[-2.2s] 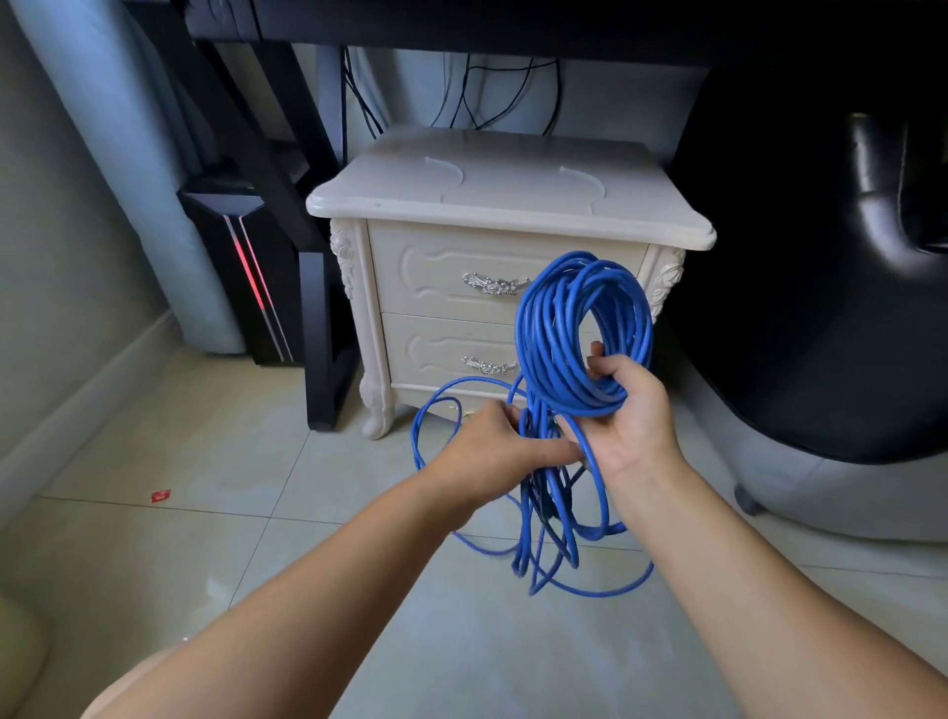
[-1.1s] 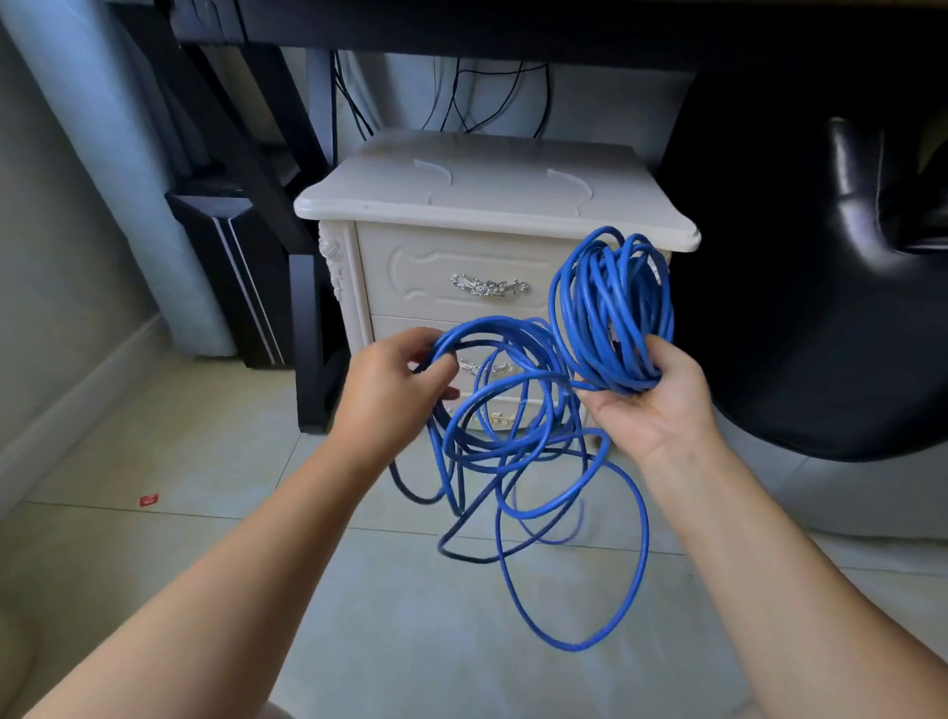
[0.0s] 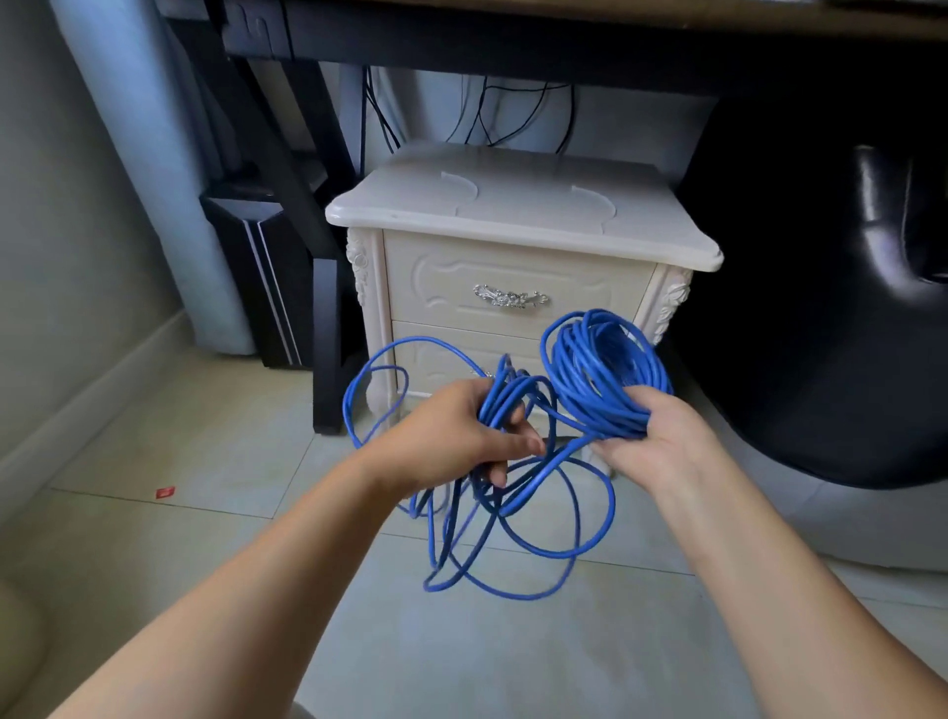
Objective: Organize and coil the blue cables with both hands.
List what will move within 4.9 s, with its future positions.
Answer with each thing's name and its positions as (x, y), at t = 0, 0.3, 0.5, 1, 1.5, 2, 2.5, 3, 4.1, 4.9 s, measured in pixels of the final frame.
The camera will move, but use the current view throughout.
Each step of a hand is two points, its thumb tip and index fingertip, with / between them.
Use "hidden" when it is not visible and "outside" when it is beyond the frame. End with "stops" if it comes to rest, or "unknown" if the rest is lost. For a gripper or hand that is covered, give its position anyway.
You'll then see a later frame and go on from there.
long blue cable: (570, 408) (544, 426) (541, 424) (537, 429) (538, 415) (555, 422) (517, 459) (494, 399) (525, 419) (474, 414)
left hand: (535, 445)/(514, 423) (459, 364)/(497, 368) (470, 377)/(508, 355) (516, 376)/(517, 352) (509, 326)/(498, 382) (489, 319)/(531, 366) (556, 419)/(526, 413) (491, 393)/(487, 402) (514, 433)/(502, 425) (453, 373)/(436, 357)
right hand: (602, 390)/(604, 381) (596, 398)/(608, 372) (601, 396)/(604, 366) (603, 402)/(609, 369) (594, 380)/(605, 355) (604, 379)/(591, 356) (567, 416)/(564, 383) (484, 397)/(519, 354) (562, 391)/(563, 375) (584, 370)/(568, 395)

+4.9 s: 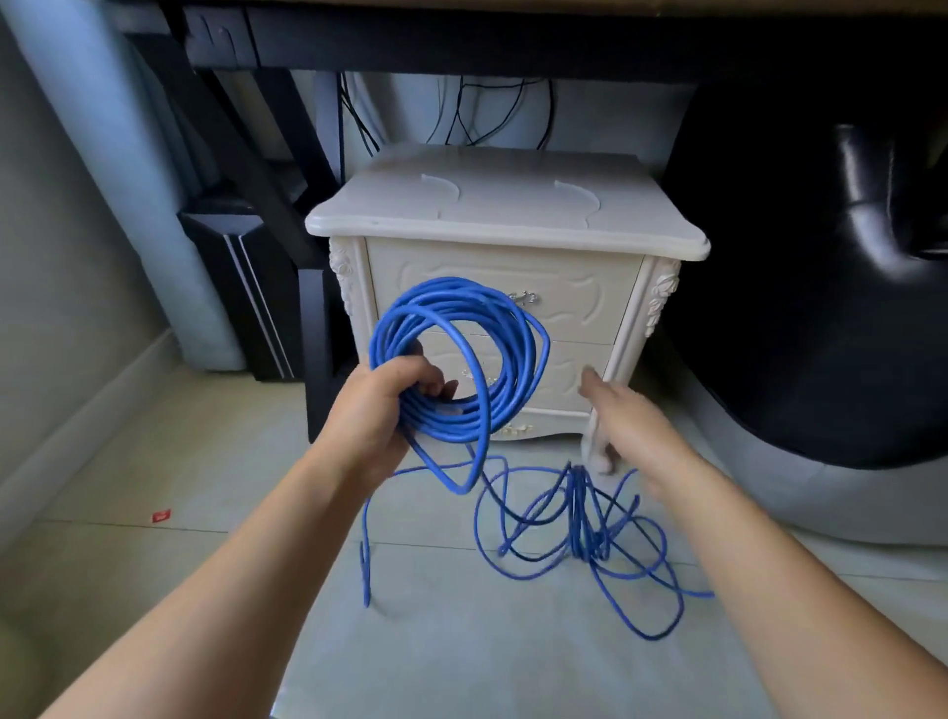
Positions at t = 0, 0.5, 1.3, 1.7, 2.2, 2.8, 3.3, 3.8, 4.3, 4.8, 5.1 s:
long blue cable: (467, 422) (486, 440) (492, 466) (489, 454) (507, 475) (497, 462) (500, 453) (499, 467) (486, 461) (468, 450) (471, 446)
left hand: (442, 382)/(424, 366) (443, 390)/(441, 379) (465, 429)/(475, 414) (460, 407)/(451, 396) (487, 420)/(488, 337) (478, 377)/(470, 377) (475, 381)/(468, 385) (484, 427)/(511, 364) (455, 371)/(454, 361) (434, 373)/(428, 373) (442, 373)/(438, 383)
right hand: (576, 369)/(562, 394) (581, 330)/(525, 342) (496, 424)/(506, 388) (491, 400)/(493, 402) (530, 407)/(524, 391) (507, 400)/(513, 383) (504, 405)/(514, 390) (506, 436)/(500, 412) (485, 416)/(506, 397) (476, 413)/(487, 409) (480, 409)/(495, 413)

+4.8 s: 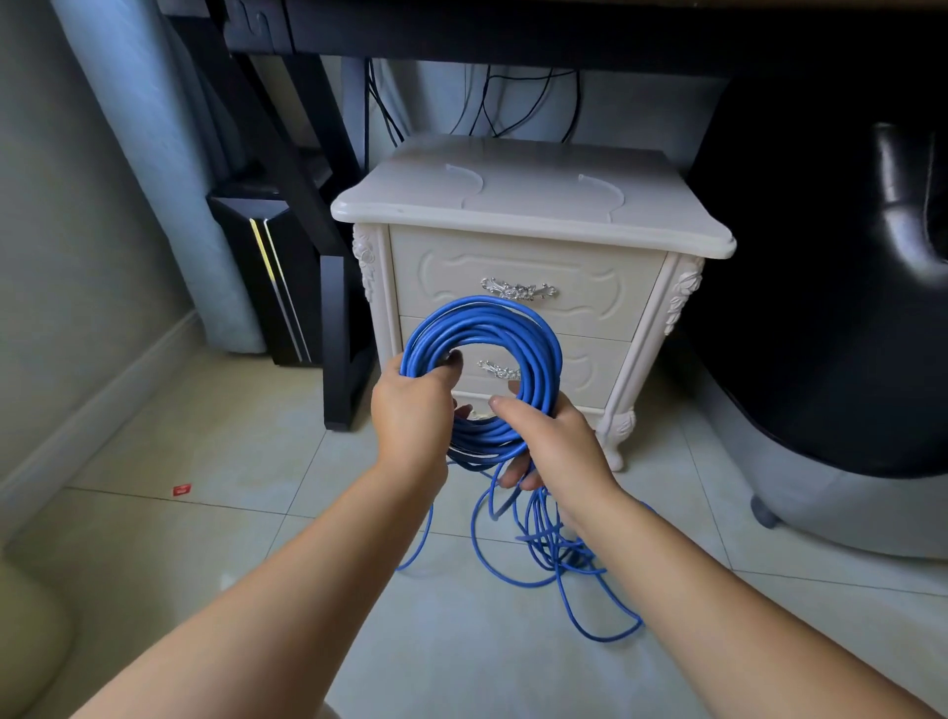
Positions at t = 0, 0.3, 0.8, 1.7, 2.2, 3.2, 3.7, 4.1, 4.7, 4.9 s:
long blue cable: (484, 436) (487, 432) (517, 448) (504, 435) (526, 438) (508, 438) (517, 430) (523, 438) (509, 429) (499, 422)
left hand: (453, 359)/(447, 358) (461, 359)/(457, 369) (502, 409)/(509, 319) (467, 377)/(466, 359) (506, 396)/(493, 348) (487, 367)/(480, 357) (501, 363)/(493, 360) (509, 399)/(502, 310) (484, 380)/(477, 350) (478, 375)/(466, 351)
right hand: (493, 400)/(504, 397) (498, 396)/(512, 401) (541, 410)/(540, 390) (505, 395)/(527, 373) (552, 394)/(557, 370) (515, 391)/(536, 365) (527, 399)/(533, 386) (550, 401)/(546, 372) (516, 393)/(529, 362) (505, 387)/(520, 367)

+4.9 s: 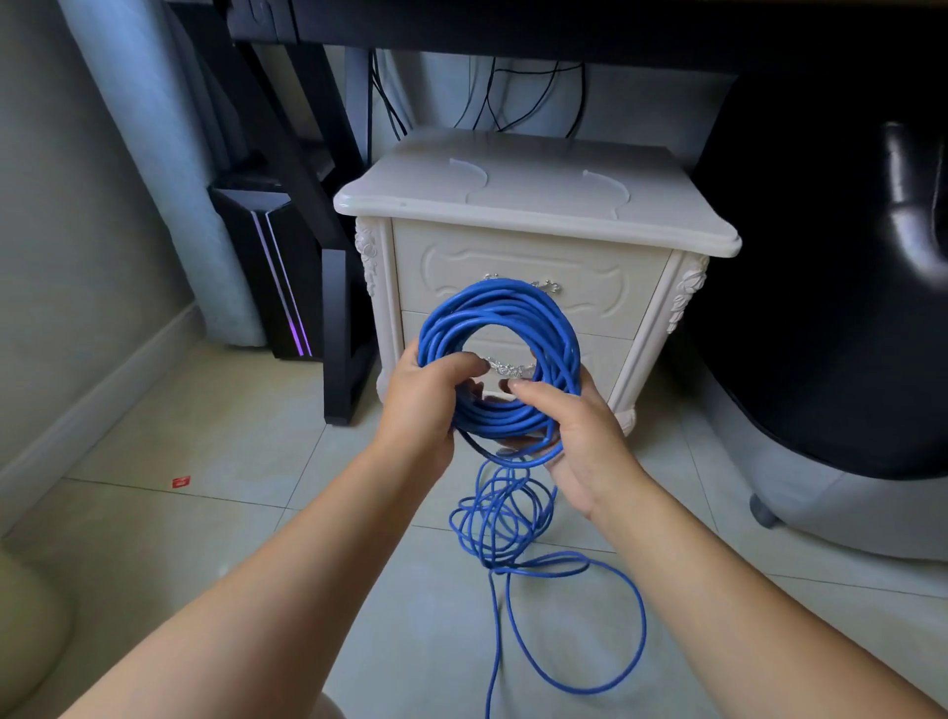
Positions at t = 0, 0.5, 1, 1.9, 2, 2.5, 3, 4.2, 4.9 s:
long blue cable: (501, 418) (506, 427) (516, 453) (497, 438) (494, 436) (518, 431) (515, 461) (519, 430) (511, 454)
left hand: (480, 371)/(469, 347) (482, 381)/(473, 351) (507, 388)/(497, 319) (464, 385)/(457, 369) (465, 386)/(454, 374) (499, 381)/(484, 368) (500, 413)/(520, 353) (503, 372)/(486, 360) (508, 406)/(503, 376)
right hand: (507, 383)/(523, 364) (531, 377)/(529, 337) (540, 405)/(528, 378) (504, 395)/(515, 378) (500, 397)/(512, 375) (535, 409)/(547, 377) (531, 436)/(535, 404) (537, 402)/(548, 371) (523, 399)/(523, 344)

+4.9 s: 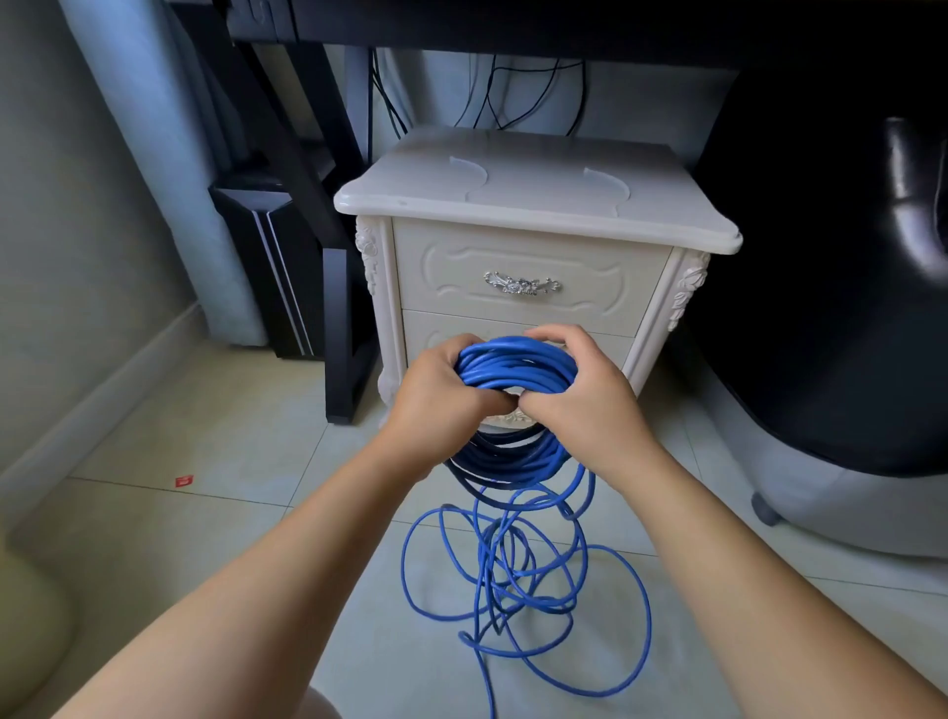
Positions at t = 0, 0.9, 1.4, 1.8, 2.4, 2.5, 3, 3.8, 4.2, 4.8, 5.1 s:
long blue cable: (511, 452) (516, 433) (508, 476) (517, 452) (516, 435) (519, 432) (510, 461) (510, 434) (510, 453) (516, 461) (530, 442)
left hand: (508, 404)/(503, 374) (507, 386)/(496, 382) (496, 414)/(506, 391) (483, 376)/(484, 364) (486, 383)/(486, 384) (493, 378)/(488, 374) (508, 407)/(507, 382) (494, 374)/(486, 367) (500, 404)/(515, 315) (495, 371)/(501, 331) (531, 379)/(499, 340)
right hand: (523, 397)/(523, 342) (536, 398)/(550, 373) (525, 422)/(514, 396) (524, 387)/(531, 366) (524, 407)/(531, 379) (533, 405)/(542, 376) (520, 416)/(518, 384) (518, 402)/(537, 372) (531, 410)/(526, 367) (521, 406)/(530, 367) (560, 393)/(562, 369)

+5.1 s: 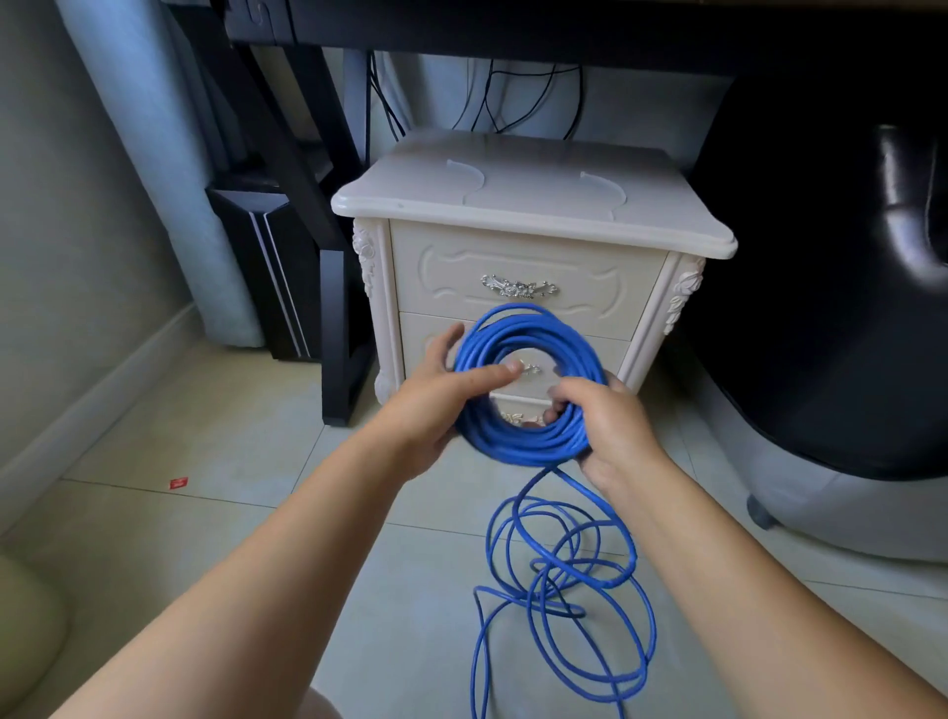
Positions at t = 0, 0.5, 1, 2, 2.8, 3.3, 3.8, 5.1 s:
long blue cable: (526, 445) (562, 398) (573, 419) (517, 476) (492, 458) (491, 460) (480, 426) (515, 443)
left hand: (527, 382)/(495, 343) (561, 490)/(579, 428) (554, 389)/(516, 327) (504, 409)/(497, 392) (458, 392)/(462, 373) (475, 394)/(486, 363) (450, 362)/(445, 343) (500, 389)/(500, 386)
right hand: (556, 396)/(558, 372) (580, 362)/(590, 354) (595, 389)/(604, 373) (544, 419)/(537, 393) (555, 381)/(555, 366) (504, 396)/(514, 376) (503, 381)/(508, 396) (526, 398)/(519, 347)

